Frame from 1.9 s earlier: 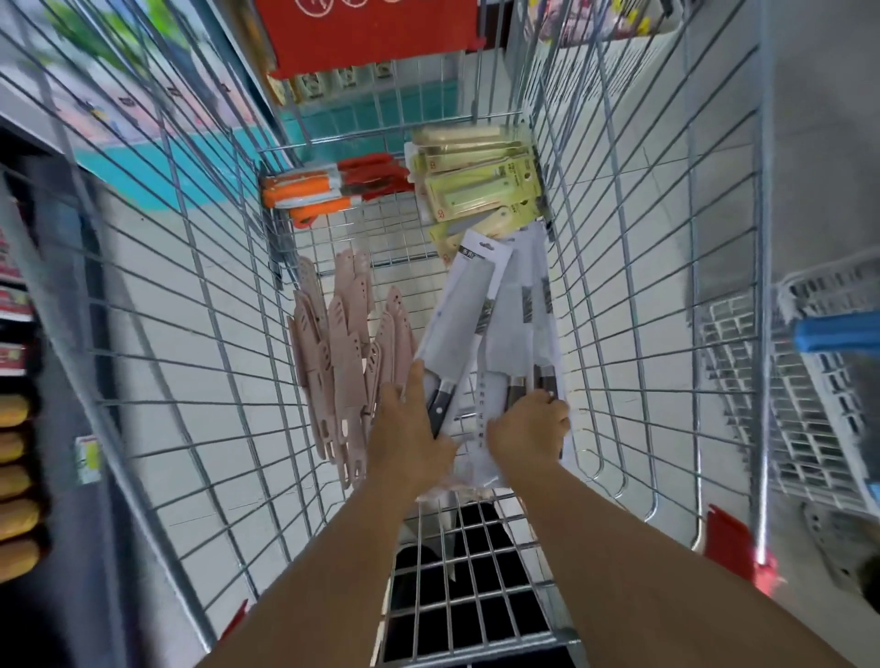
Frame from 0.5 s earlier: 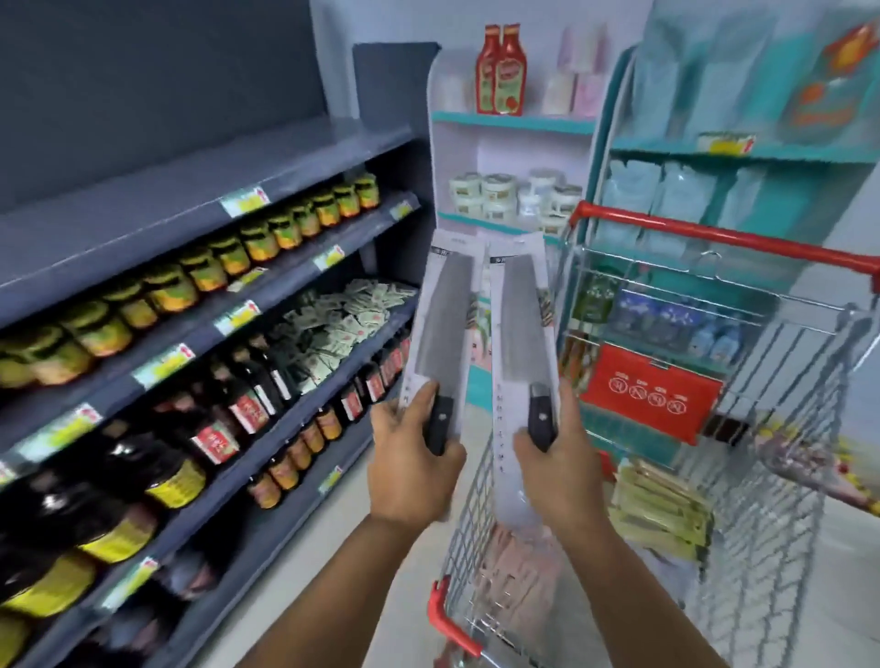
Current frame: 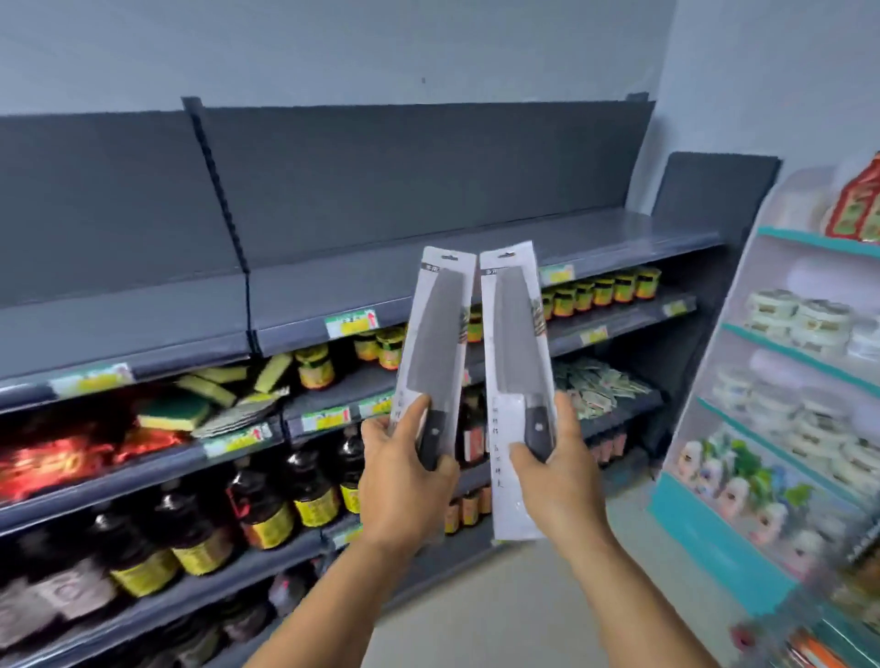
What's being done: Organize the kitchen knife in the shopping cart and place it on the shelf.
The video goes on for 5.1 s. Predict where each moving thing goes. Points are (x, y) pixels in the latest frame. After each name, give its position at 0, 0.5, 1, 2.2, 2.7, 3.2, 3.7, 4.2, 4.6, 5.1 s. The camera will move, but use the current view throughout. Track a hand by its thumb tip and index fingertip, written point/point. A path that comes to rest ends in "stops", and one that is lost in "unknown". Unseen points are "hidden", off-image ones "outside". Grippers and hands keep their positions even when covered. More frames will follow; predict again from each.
packaged kitchen knife: (432, 358) (79, 323) outside outside outside outside hidden hidden hidden hidden
packaged kitchen knife: (518, 379) (194, 321) outside outside outside outside hidden hidden hidden hidden
left hand: (445, 451)/(427, 392) (82, 390)/(52, 341) outside outside outside (17, 463)/(37, 411) (306, 591)/(329, 538) outside/(574, 648) outside outside
right hand: (518, 438)/(559, 384) (179, 357)/(210, 308) outside outside outside (49, 451)/(100, 404) (335, 589)/(380, 551) outside outside outside

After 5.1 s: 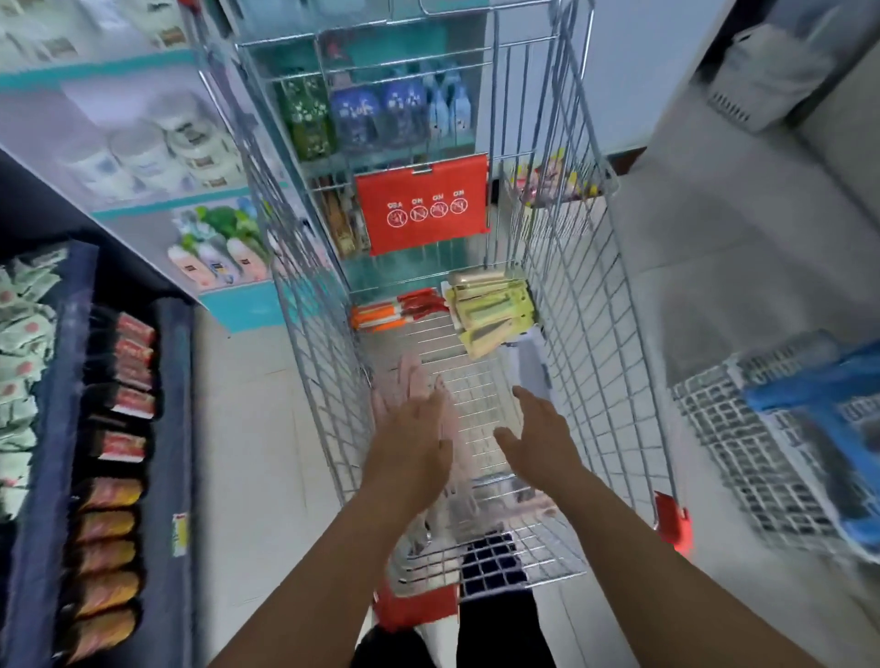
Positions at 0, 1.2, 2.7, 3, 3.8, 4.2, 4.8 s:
packaged kitchen knife: (529, 368) (510, 430) (495, 422) (500, 427) (378, 357) outside hidden
pair of orange curved knives: (399, 315) (399, 315) (424, 336) (433, 346) (193, 359) hidden hidden
left hand: (446, 431)/(441, 388) (432, 364)/(428, 336) (401, 355)/(395, 341) (423, 371)/(405, 360) (218, 444)/(180, 449) unknown
right hand: (496, 426)/(517, 385) (499, 422)/(537, 403) (481, 415)/(516, 398) (494, 417)/(525, 400) (372, 403)/(369, 334) outside unknown

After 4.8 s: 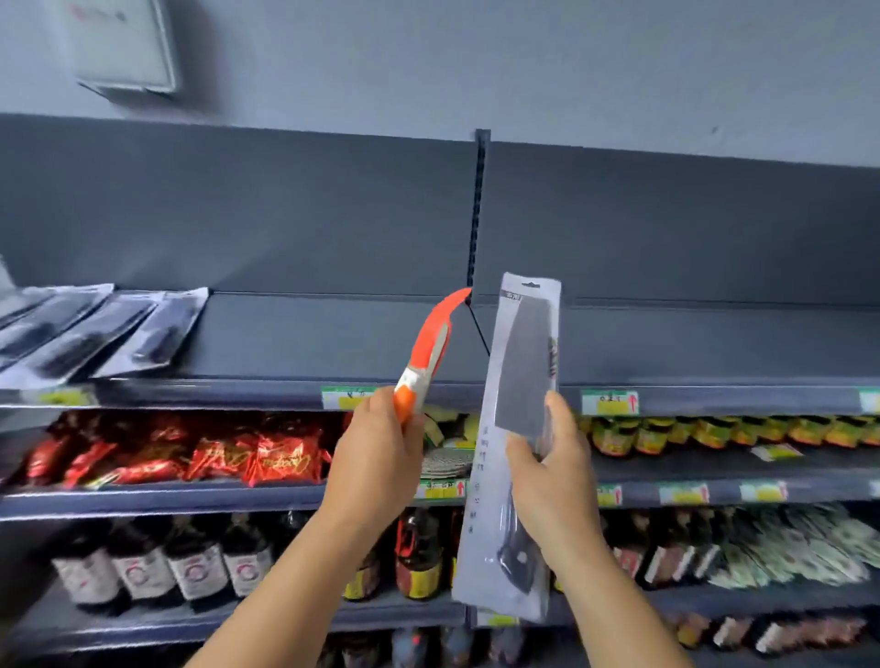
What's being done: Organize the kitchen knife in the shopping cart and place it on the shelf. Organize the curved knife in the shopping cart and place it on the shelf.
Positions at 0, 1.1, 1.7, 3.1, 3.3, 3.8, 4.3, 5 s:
packaged kitchen knife: (513, 438) (214, 338) (187, 310) (187, 310) (187, 310) hidden hidden hidden
pair of orange curved knives: (424, 361) (152, 276) (240, 270) (352, 330) (350, 335) (350, 335) hidden hidden
left hand: (413, 401)/(402, 412) (128, 293)/(123, 307) (212, 280)/(207, 291) (348, 318)/(340, 293) (380, 351)/(383, 312) (507, 565)/(528, 505) outside outside
right hand: (517, 428)/(551, 380) (192, 327)/(214, 326) (227, 280)/(214, 282) (361, 313)/(376, 299) (394, 348)/(412, 322) (539, 583)/(584, 559) outside outside

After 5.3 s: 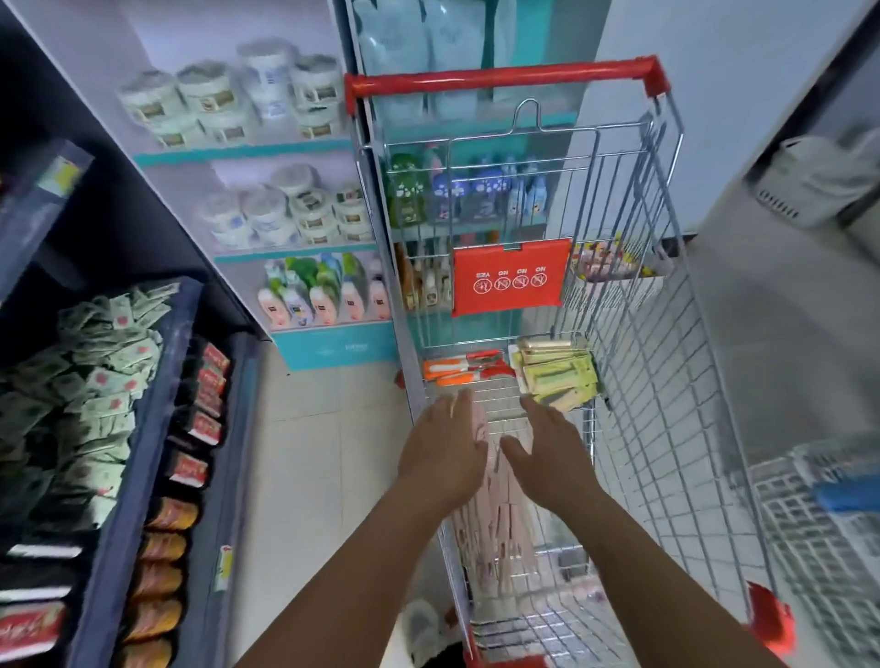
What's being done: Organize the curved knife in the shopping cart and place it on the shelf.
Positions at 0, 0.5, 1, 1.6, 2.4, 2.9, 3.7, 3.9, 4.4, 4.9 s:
pair of orange curved knives: (461, 361) (461, 361) (461, 361) (469, 371) (479, 379) (483, 393) (412, 367) (307, 400) hidden hidden
pair of orange curved knives: (472, 375) (472, 375) (472, 375) (480, 386) (484, 404) (504, 396) (471, 367) (402, 386) outside hidden
left hand: (490, 429)/(476, 388) (466, 371)/(453, 341) (446, 373)/(443, 347) (460, 383)/(448, 366) (477, 384)/(475, 396) (488, 405)/(484, 419) (418, 408)/(410, 415) (322, 462)/(298, 459) unknown
right hand: (503, 430)/(522, 391) (490, 375)/(500, 351) (475, 389)/(476, 362) (476, 392)/(485, 373) (490, 388)/(480, 391) (499, 396)/(496, 390) (465, 383)/(457, 369) (389, 405)/(373, 372) outside unknown

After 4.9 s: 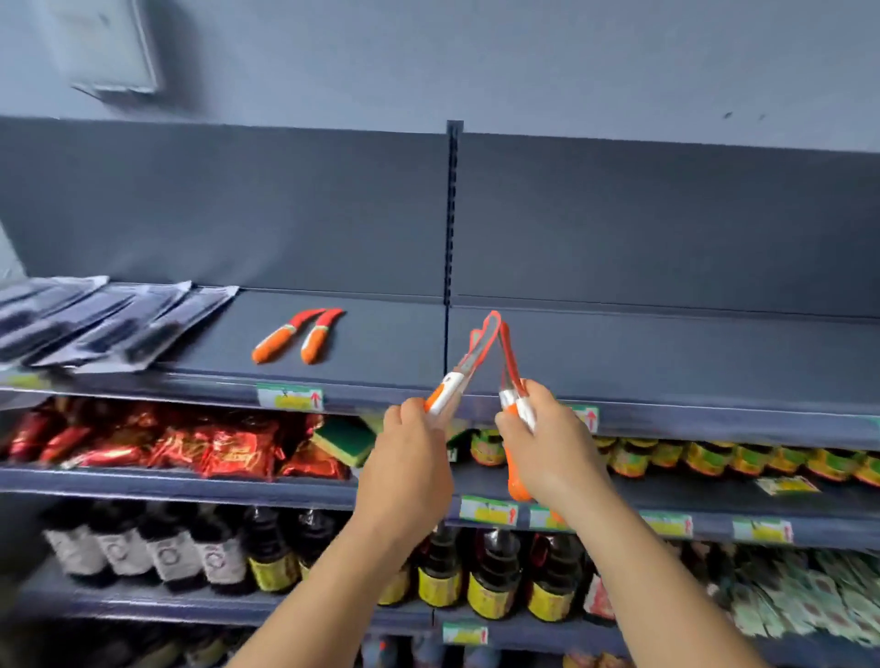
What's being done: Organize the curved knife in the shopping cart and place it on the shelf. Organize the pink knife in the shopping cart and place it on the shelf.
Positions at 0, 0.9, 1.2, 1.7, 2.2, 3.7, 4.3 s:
pair of orange curved knives: (458, 376) (343, 307) (344, 307) (344, 311) (322, 321) hidden hidden
pair of orange curved knives: (513, 399) (373, 317) (378, 319) (379, 318) (354, 319) hidden hidden
left hand: (434, 419)/(430, 418) (340, 328)/(346, 309) (351, 326)/(350, 303) (362, 335)/(362, 318) (399, 371)/(413, 347) unknown
right hand: (506, 406)/(506, 393) (369, 321)/(383, 319) (372, 324)/(376, 314) (370, 329)/(378, 325) (415, 357)/(433, 330) unknown

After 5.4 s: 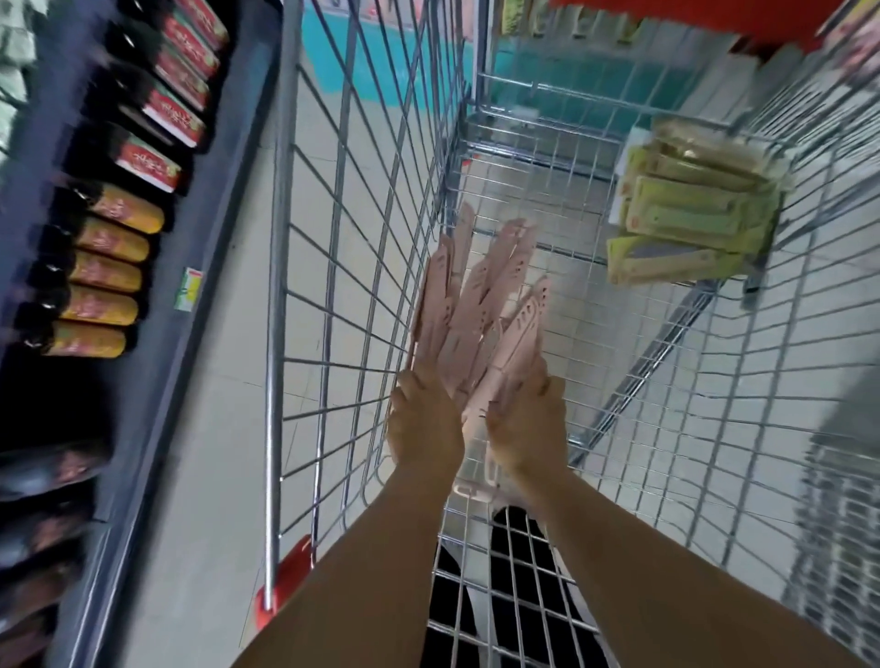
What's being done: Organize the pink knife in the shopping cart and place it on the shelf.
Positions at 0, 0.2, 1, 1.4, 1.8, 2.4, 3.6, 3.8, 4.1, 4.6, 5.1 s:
bunch of pink knives: (433, 331) (433, 329) (437, 316) (436, 316) (451, 326) (450, 319) (466, 335) (469, 337) (477, 319) outside hidden
bunch of pink knives: (520, 344) (529, 351) (553, 344) (556, 350) (552, 341) (566, 348) (572, 338) (578, 333) (591, 314) hidden hidden
left hand: (454, 400)/(416, 359) (446, 405)/(428, 372) (486, 367)/(443, 349) (446, 381)/(430, 354) (465, 381)/(442, 377) (454, 355)/(442, 335) unknown
right hand: (499, 397)/(538, 356) (531, 390)/(540, 376) (552, 391)/(560, 383) (561, 399)/(569, 393) (540, 387)/(559, 384) (580, 391)/(576, 388) (584, 389)/(584, 383) (591, 382)/(585, 382) (602, 348)/(599, 370) unknown

